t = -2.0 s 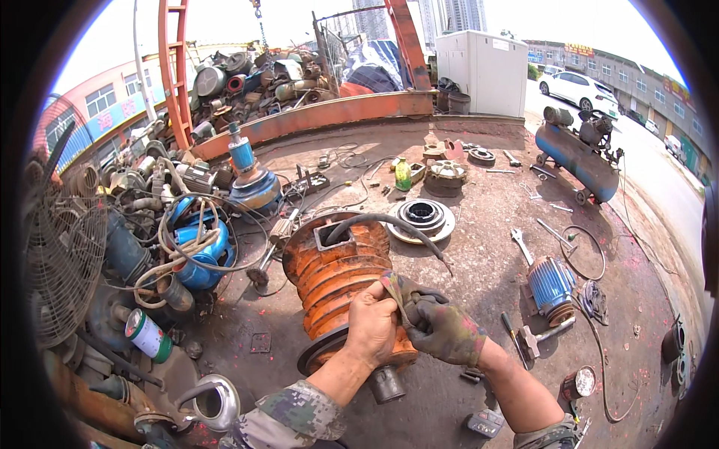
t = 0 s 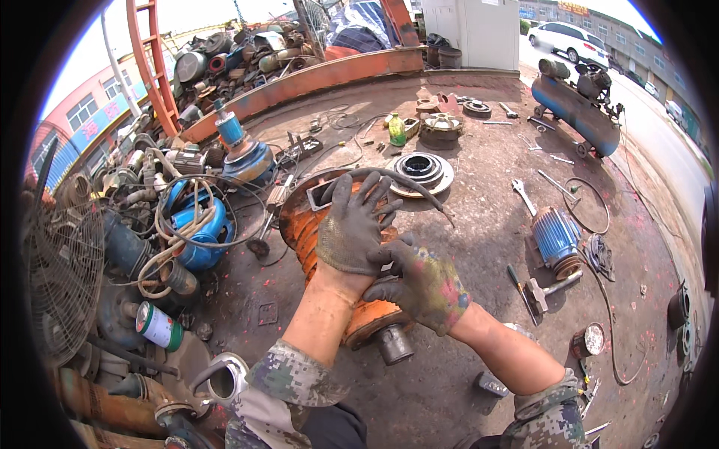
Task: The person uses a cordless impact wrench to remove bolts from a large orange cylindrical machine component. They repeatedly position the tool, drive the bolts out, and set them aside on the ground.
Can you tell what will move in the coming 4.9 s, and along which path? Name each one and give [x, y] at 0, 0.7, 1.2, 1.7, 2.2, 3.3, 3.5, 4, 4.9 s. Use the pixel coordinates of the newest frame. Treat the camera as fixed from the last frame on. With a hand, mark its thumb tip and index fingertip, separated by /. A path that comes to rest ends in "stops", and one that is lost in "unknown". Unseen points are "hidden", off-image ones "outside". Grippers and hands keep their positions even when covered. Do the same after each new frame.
cordless impact wrench: [498, 376] [498, 376] [498, 376] [498, 376] [498, 376] [505, 362] [499, 378] [493, 368] [463, 377]
long hex bit socket: hidden [490, 319] [490, 319] [490, 319] [490, 319] [479, 332] [467, 345] [459, 329] [438, 334]
left hand: [352, 186]/[387, 176] [248, 166]/[293, 125] [316, 192]/[348, 183] [324, 192]/[343, 179] [364, 231]/[378, 235] [383, 260]/[382, 263] [385, 264]/[382, 267] [384, 259]/[386, 256] [382, 267]/[396, 252]
right hand: [374, 286]/[381, 259] [369, 298]/[370, 288] [368, 271]/[373, 249] [363, 302]/[364, 292] [363, 331]/[358, 318] [495, 367]/[497, 364] [491, 375]/[494, 367] [480, 368]/[481, 359] [443, 379]/[447, 366]

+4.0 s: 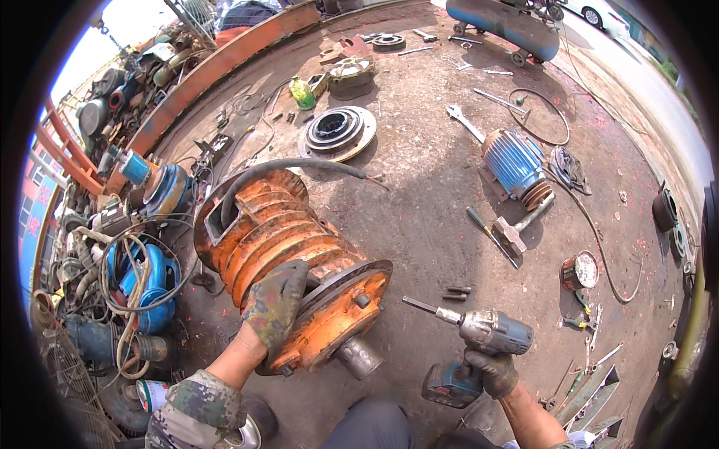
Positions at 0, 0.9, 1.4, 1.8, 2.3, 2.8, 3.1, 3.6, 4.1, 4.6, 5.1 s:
cordless impact wrench: [483, 348] [450, 362] [436, 371] [440, 373] [421, 373] [427, 365] [438, 368] [444, 416] [381, 422] [376, 424] [386, 425]
long hex bit socket: [434, 310] [413, 317] [407, 321] [414, 321] [394, 319] [391, 313] [393, 303] [405, 364] [351, 360] [352, 356] [356, 364]
left hand: [309, 283]/[314, 272] [313, 288]/[324, 263] [312, 281]/[324, 265] [314, 290]/[327, 261] [318, 273]/[311, 282] [356, 331]/[373, 332] [399, 309]/[416, 310] [377, 377]/[405, 380] [321, 380]/[346, 384] [325, 375]/[347, 380] [332, 378]/[350, 380]
right hand: [467, 357]/[466, 343] [431, 372]/[433, 356] [414, 381]/[415, 365] [411, 381]/[412, 375] [401, 380]/[399, 375] [406, 375]/[408, 360] [416, 381]/[418, 355] [420, 402]/[415, 387] [379, 416]/[368, 401] [373, 415]/[369, 394] [378, 418]/[383, 400]

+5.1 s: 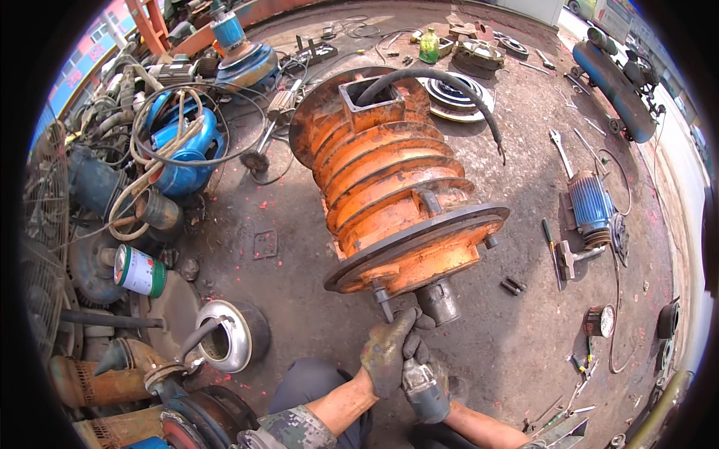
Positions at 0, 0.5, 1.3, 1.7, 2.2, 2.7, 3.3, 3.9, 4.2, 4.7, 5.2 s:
cordless impact wrench: [424, 387] [420, 385] [433, 388] [425, 375] [423, 360] [421, 358] [420, 357] [421, 362] [427, 368] [478, 367] [527, 364]
dark socket-head bolt: [381, 294] [383, 297] [356, 314] hidden hidden hidden hidden hidden hidden hidden hidden
long hex bit socket: [389, 313] [389, 338] [386, 348] [386, 335] [388, 325] [387, 324] [387, 321] [386, 326] [388, 334] [446, 329] [482, 330]
left hand: [411, 313]/[427, 323] [361, 290]/[397, 294] [355, 311]/[372, 311] [374, 310]/[386, 312] [382, 309]/[388, 300] [380, 305]/[389, 308] [375, 299]/[387, 294] [371, 297]/[383, 292] [383, 300]/[383, 297] [402, 323]/[400, 324] [475, 356]/[470, 352]
right hand: [402, 379]/[402, 362] [411, 393]/[405, 366] [422, 394]/[421, 371] [428, 377]/[422, 358] [429, 364]/[422, 339] [422, 356]/[419, 348] [422, 356]/[420, 349] [425, 363]/[418, 342] [430, 374]/[422, 352] [467, 376]/[466, 357] [467, 360]/[468, 352]

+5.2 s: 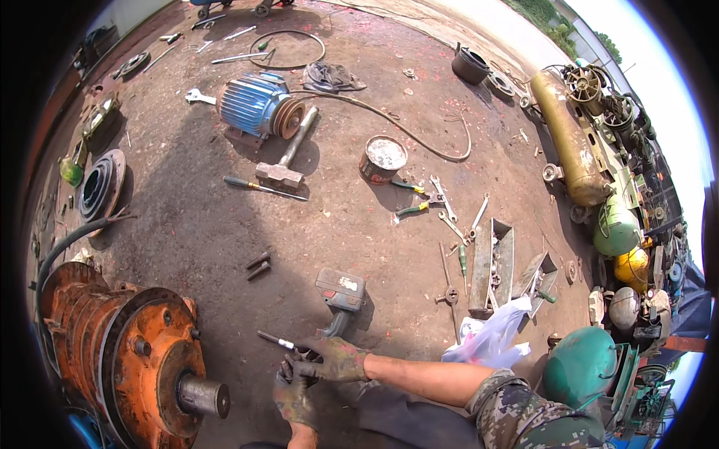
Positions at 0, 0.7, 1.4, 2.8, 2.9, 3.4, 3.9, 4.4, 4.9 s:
cordless impact wrench: [335, 322] [335, 322] [335, 322] [317, 338] [305, 345] [248, 362] [269, 362] [263, 367] [261, 368]
long hex bit socket: [276, 340] [276, 340] [276, 340] [268, 339] [254, 345] [196, 359] [221, 337] stops
left hand: [297, 363]/[298, 357] [187, 437]/[175, 417] [129, 394]/[96, 376] [124, 405]/[94, 379] stops
right hand: [299, 371]/[299, 356] [322, 298]/[324, 298] [365, 238]/[364, 228] [332, 343]/[313, 332] [324, 348]/[301, 338] [279, 368]/[253, 353] [265, 375]/[260, 368] [264, 367]/[250, 365] [262, 375]/[261, 372]

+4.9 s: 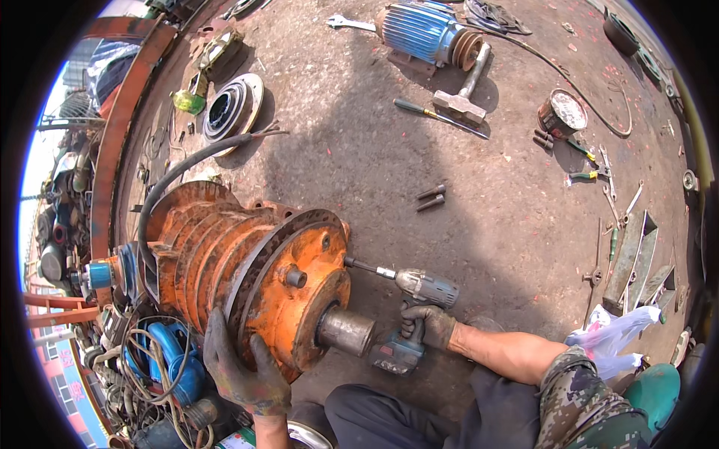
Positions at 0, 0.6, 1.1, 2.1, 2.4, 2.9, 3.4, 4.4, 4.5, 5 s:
left hand: [249, 340]/[214, 314] [248, 339]/[213, 313] [245, 338]/[212, 313] [242, 338]/[212, 315] [241, 340]/[210, 316] [241, 338]/[210, 314] [239, 339]/[210, 315] [250, 340]/[209, 326] stops
right hand: [404, 314]/[402, 309] [403, 316]/[403, 309] [401, 315]/[401, 309] [402, 315]/[402, 309] [403, 315]/[403, 307] [403, 306]/[403, 304] [404, 302]/[399, 302] [405, 316]/[410, 323] [404, 316]/[410, 322] [402, 316]/[405, 320]

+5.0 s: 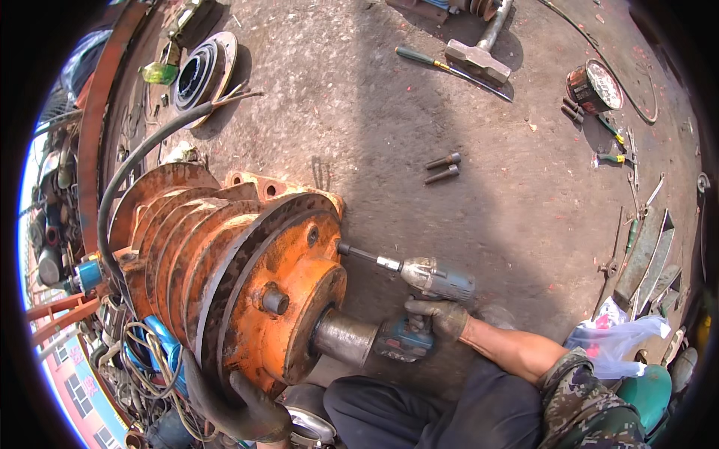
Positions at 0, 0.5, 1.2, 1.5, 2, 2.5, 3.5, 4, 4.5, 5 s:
cordless impact wrench: [426, 301] [434, 280] [468, 325] [457, 324] [449, 336] [463, 331] [454, 334] [458, 327] [514, 298] [579, 293]
dark socket-head bolt: [275, 301] [275, 301] [275, 301] [275, 301] [275, 301] [275, 301] [275, 301] [285, 308] [305, 298] [522, 206]
long hex bit socket: [377, 258] [373, 253] [383, 275] [373, 273] [365, 283] [357, 274] [347, 282] [381, 281] [362, 305] [514, 225]
left hand: [225, 375]/[182, 356] [413, 296]/[389, 281] [339, 311]/[389, 273] [317, 306]/[368, 270] [307, 311]/[361, 281] [339, 285]/[379, 307] [341, 286]/[366, 330] [304, 313]/[359, 272] [333, 304]/[360, 265] [519, 209]/[526, 222]
right hand: [405, 304]/[409, 308] [406, 301]/[400, 291] [438, 318]/[424, 300] [431, 318]/[413, 298] [459, 307]/[427, 279] [438, 321]/[419, 301] [439, 327]/[421, 284] [452, 321]/[436, 290] [486, 310]/[481, 284] [559, 291]/[560, 272]

